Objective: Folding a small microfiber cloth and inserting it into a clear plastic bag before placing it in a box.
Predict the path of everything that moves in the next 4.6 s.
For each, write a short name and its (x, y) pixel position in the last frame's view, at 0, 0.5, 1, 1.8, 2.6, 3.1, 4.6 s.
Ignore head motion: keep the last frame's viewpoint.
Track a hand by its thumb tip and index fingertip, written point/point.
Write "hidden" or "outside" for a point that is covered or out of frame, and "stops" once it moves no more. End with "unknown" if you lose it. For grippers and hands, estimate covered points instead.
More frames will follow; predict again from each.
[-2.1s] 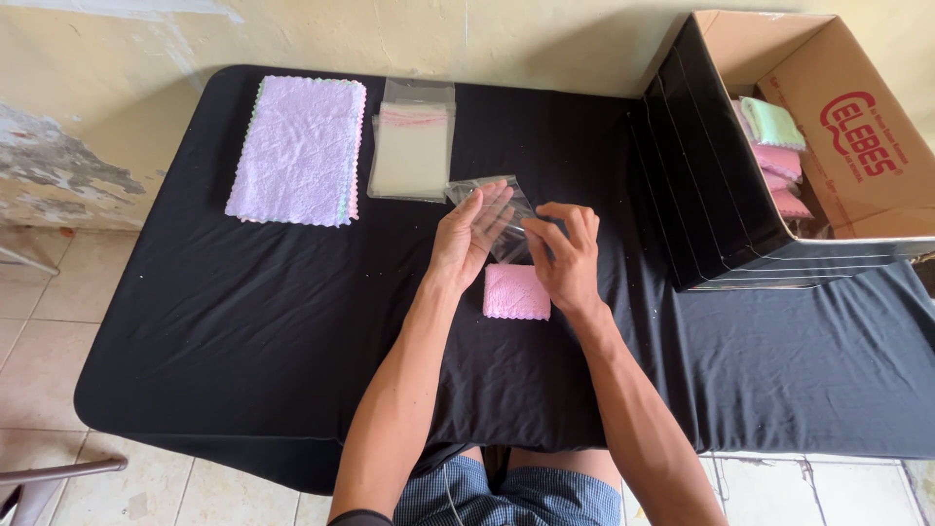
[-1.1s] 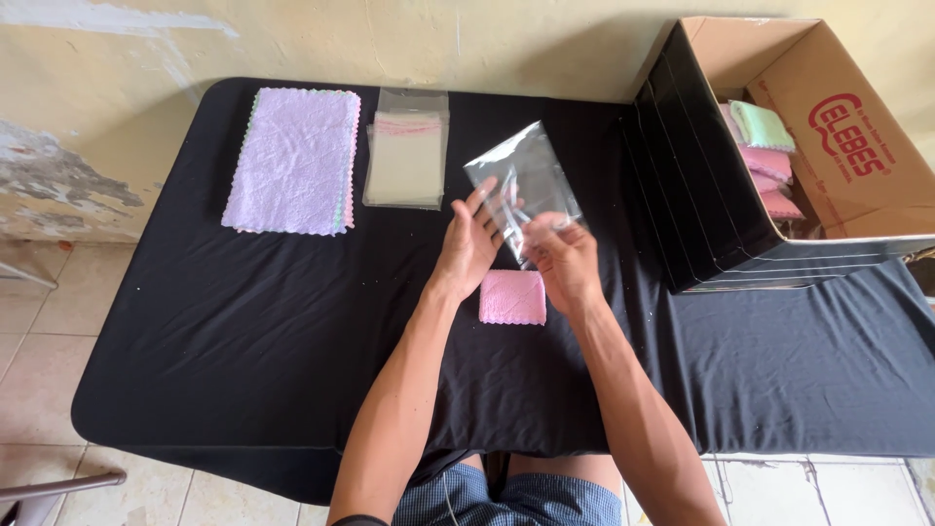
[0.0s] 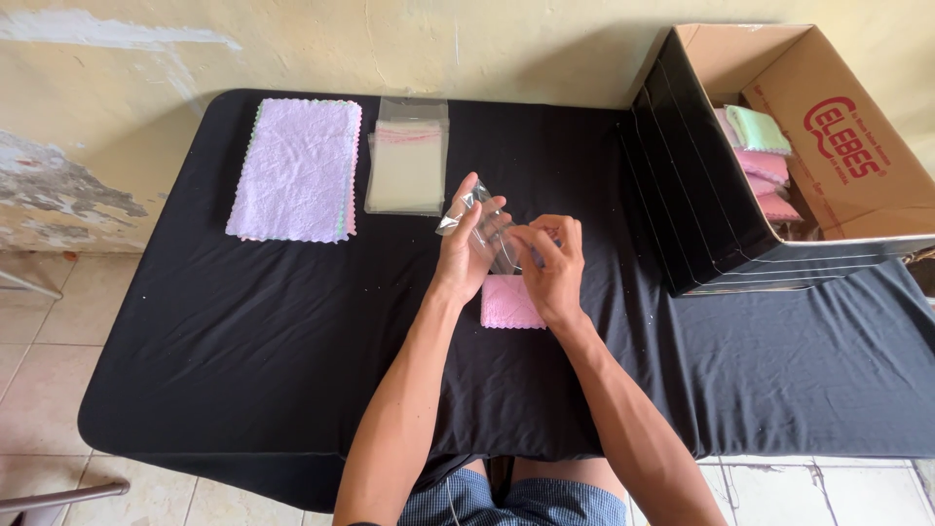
clear plastic bag: (484, 229) (483, 229) (469, 224) (466, 224) (457, 226) (460, 227) (453, 220)
left hand: (478, 201)/(470, 174) (458, 193)/(466, 178) (431, 188)/(447, 177) (427, 188)/(447, 177) (405, 192)/(438, 179) (415, 188)/(443, 178) (432, 189)/(440, 169)
right hand: (511, 236)/(511, 232) (519, 235)/(523, 217) (491, 259)/(504, 245) (493, 256)/(502, 249) (494, 258)/(492, 247) (497, 252)/(498, 243) (517, 257)/(490, 239)

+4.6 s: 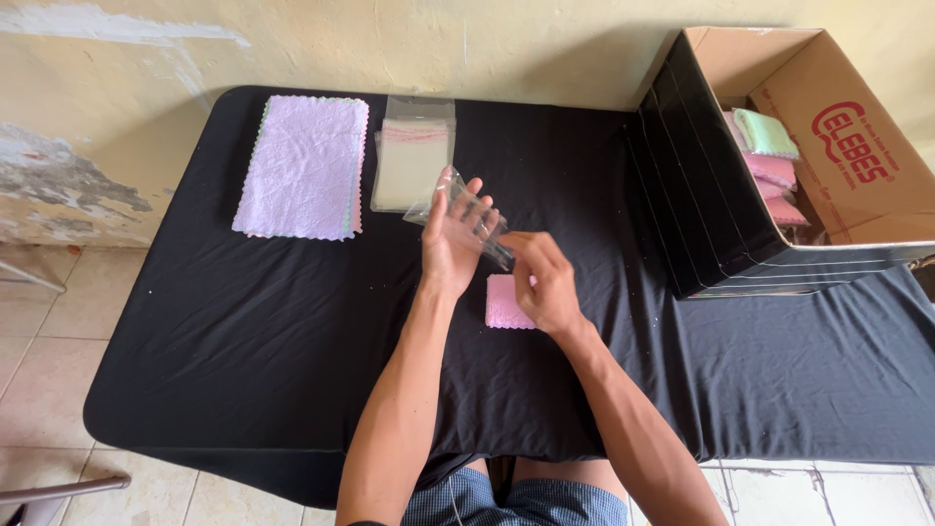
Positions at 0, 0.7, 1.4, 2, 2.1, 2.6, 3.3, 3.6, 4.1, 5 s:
clear plastic bag: (460, 219) (450, 218) (448, 217) (450, 221) (450, 221) (450, 218) (454, 229) (453, 222) (462, 214) (493, 197)
folded pink microfiber cloth: (517, 301) (518, 303) (555, 245) (528, 255) (524, 255) (521, 259) (519, 263) (529, 243) (522, 244) (517, 250)
left hand: (439, 188)/(447, 168) (413, 187)/(428, 168) (417, 187)/(426, 167) (428, 188)/(430, 166) (429, 188)/(430, 165) (428, 193)/(434, 171) (433, 191)/(445, 170) (420, 189)/(432, 168) (437, 191)/(454, 169) (461, 200)/(485, 162)
right hand: (524, 257)/(497, 239) (513, 295)/(522, 282) (563, 240)/(574, 211) (528, 246)/(547, 219) (529, 242)/(540, 223) (533, 243)/(533, 227) (533, 242)/(530, 226) (541, 229)/(541, 216) (538, 230)/(542, 222) (527, 235)/(552, 212)

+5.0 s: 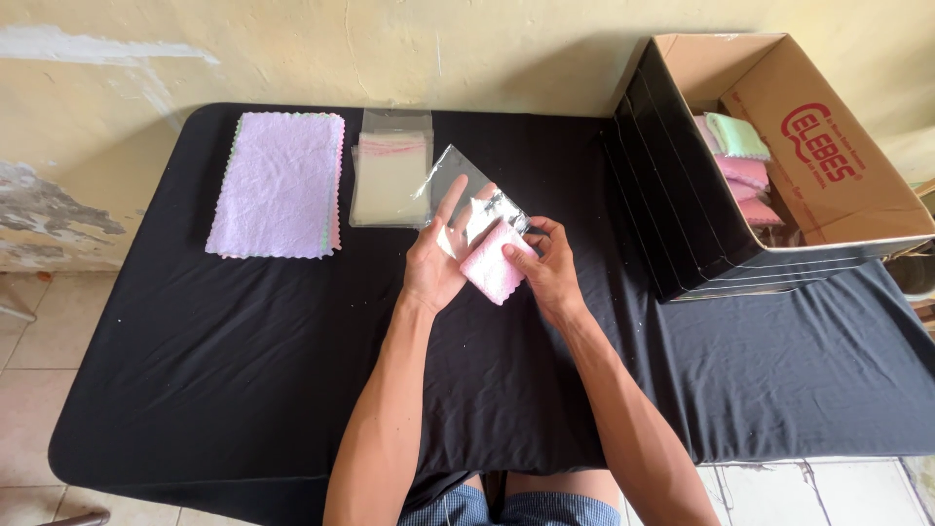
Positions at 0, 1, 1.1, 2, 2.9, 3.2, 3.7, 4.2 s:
clear plastic bag: (470, 209) (436, 217) (440, 215) (475, 207) (468, 215) (474, 218) (468, 209) (472, 209)
folded pink microfiber cloth: (497, 262) (510, 244) (505, 246) (497, 264) (498, 266) (500, 266) (494, 247) (488, 243)
left hand: (436, 215)/(460, 174) (442, 207)/(438, 187) (445, 207)/(440, 185) (449, 217)/(459, 170) (464, 220)/(457, 176) (472, 223)/(473, 178) (471, 223)/(450, 189) (445, 204)/(456, 187)
right hand: (506, 245)/(531, 221) (522, 230)/(531, 226) (517, 234)/(528, 229) (501, 257)/(525, 215) (505, 246)/(505, 248) (509, 244)/(512, 245) (520, 247)/(524, 219) (511, 251)/(494, 242)

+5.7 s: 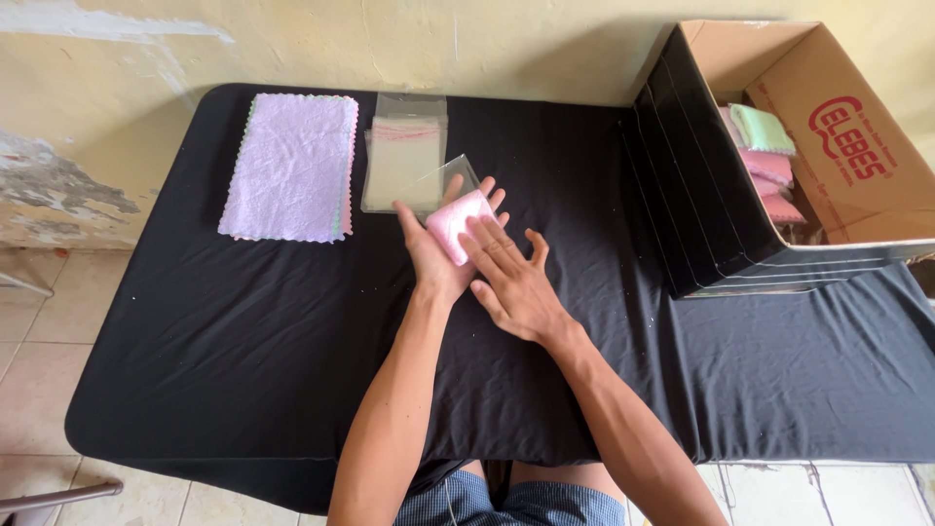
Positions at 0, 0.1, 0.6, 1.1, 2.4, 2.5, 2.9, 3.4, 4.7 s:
clear plastic bag: (451, 212) (450, 210) (477, 212) (466, 219) (474, 223) (470, 217) (484, 189) (506, 167) (522, 222)
folded pink microfiber cloth: (462, 226) (461, 225) (480, 214) (468, 224) (464, 214) (456, 208) (460, 188) (491, 191) (518, 244)
left hand: (394, 203)/(460, 176) (389, 205)/(451, 168) (439, 198)/(491, 179) (428, 200)/(477, 176) (435, 196)/(458, 171) (419, 188)/(441, 168) (434, 184)/(433, 168) (461, 189)/(466, 181) (499, 217)/(500, 206)
right hand: (471, 286)/(460, 237) (468, 290)/(456, 238) (481, 277)/(475, 223) (470, 288)/(455, 239) (486, 283)/(465, 236) (500, 277)/(476, 237) (524, 265)/(510, 239) (528, 243)/(522, 201) (549, 217)/(547, 221)

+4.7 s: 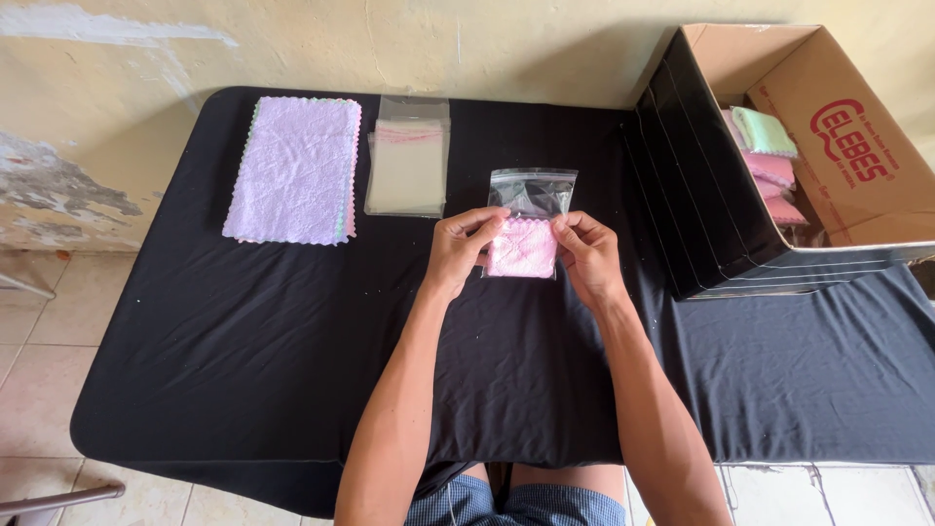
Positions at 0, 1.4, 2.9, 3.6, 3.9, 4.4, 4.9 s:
clear plastic bag: (526, 225) (539, 202) (518, 242) stops
folded pink microfiber cloth: (522, 247) (539, 207) (518, 242) stops
right hand: (553, 220)/(551, 223) (559, 221)/(557, 216) (529, 235)/(531, 225) (538, 226)/(536, 223) (544, 224)/(541, 221) stops

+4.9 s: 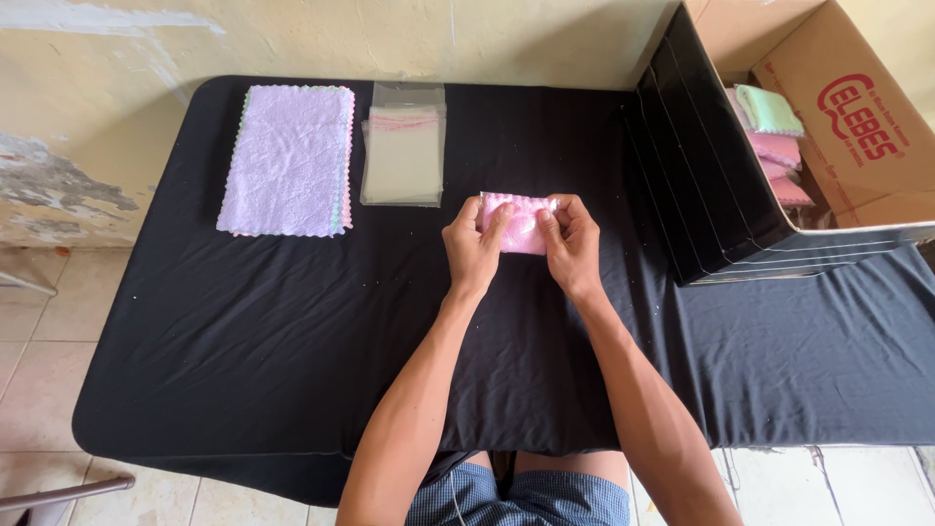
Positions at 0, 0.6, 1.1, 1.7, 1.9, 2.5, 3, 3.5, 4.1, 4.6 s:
clear plastic bag: (519, 224) (515, 233) (540, 191) outside (844, 87) (778, 153) (793, 166) stops
folded pink microfiber cloth: (519, 224) (515, 233) (541, 194) outside (844, 87) (778, 153) (793, 166) stops
left hand: (506, 209)/(497, 210) (510, 213)/(502, 214) (466, 196)/(475, 189) (483, 204)/(491, 193) (485, 206)/(492, 195) (485, 206)/(492, 197) (481, 204)/(488, 193) (446, 312)/(464, 291) (473, 281)/(470, 254) (471, 280)/(472, 256)
right hand: (546, 209)/(544, 209) (545, 228)/(529, 225) (572, 213)/(557, 192) (873, 112)/outside (843, 169)/(844, 126) (771, 194)/(766, 209) (758, 341)/(734, 331) (593, 485)/(575, 454) (565, 453)/(557, 444) (569, 485)/(565, 475)

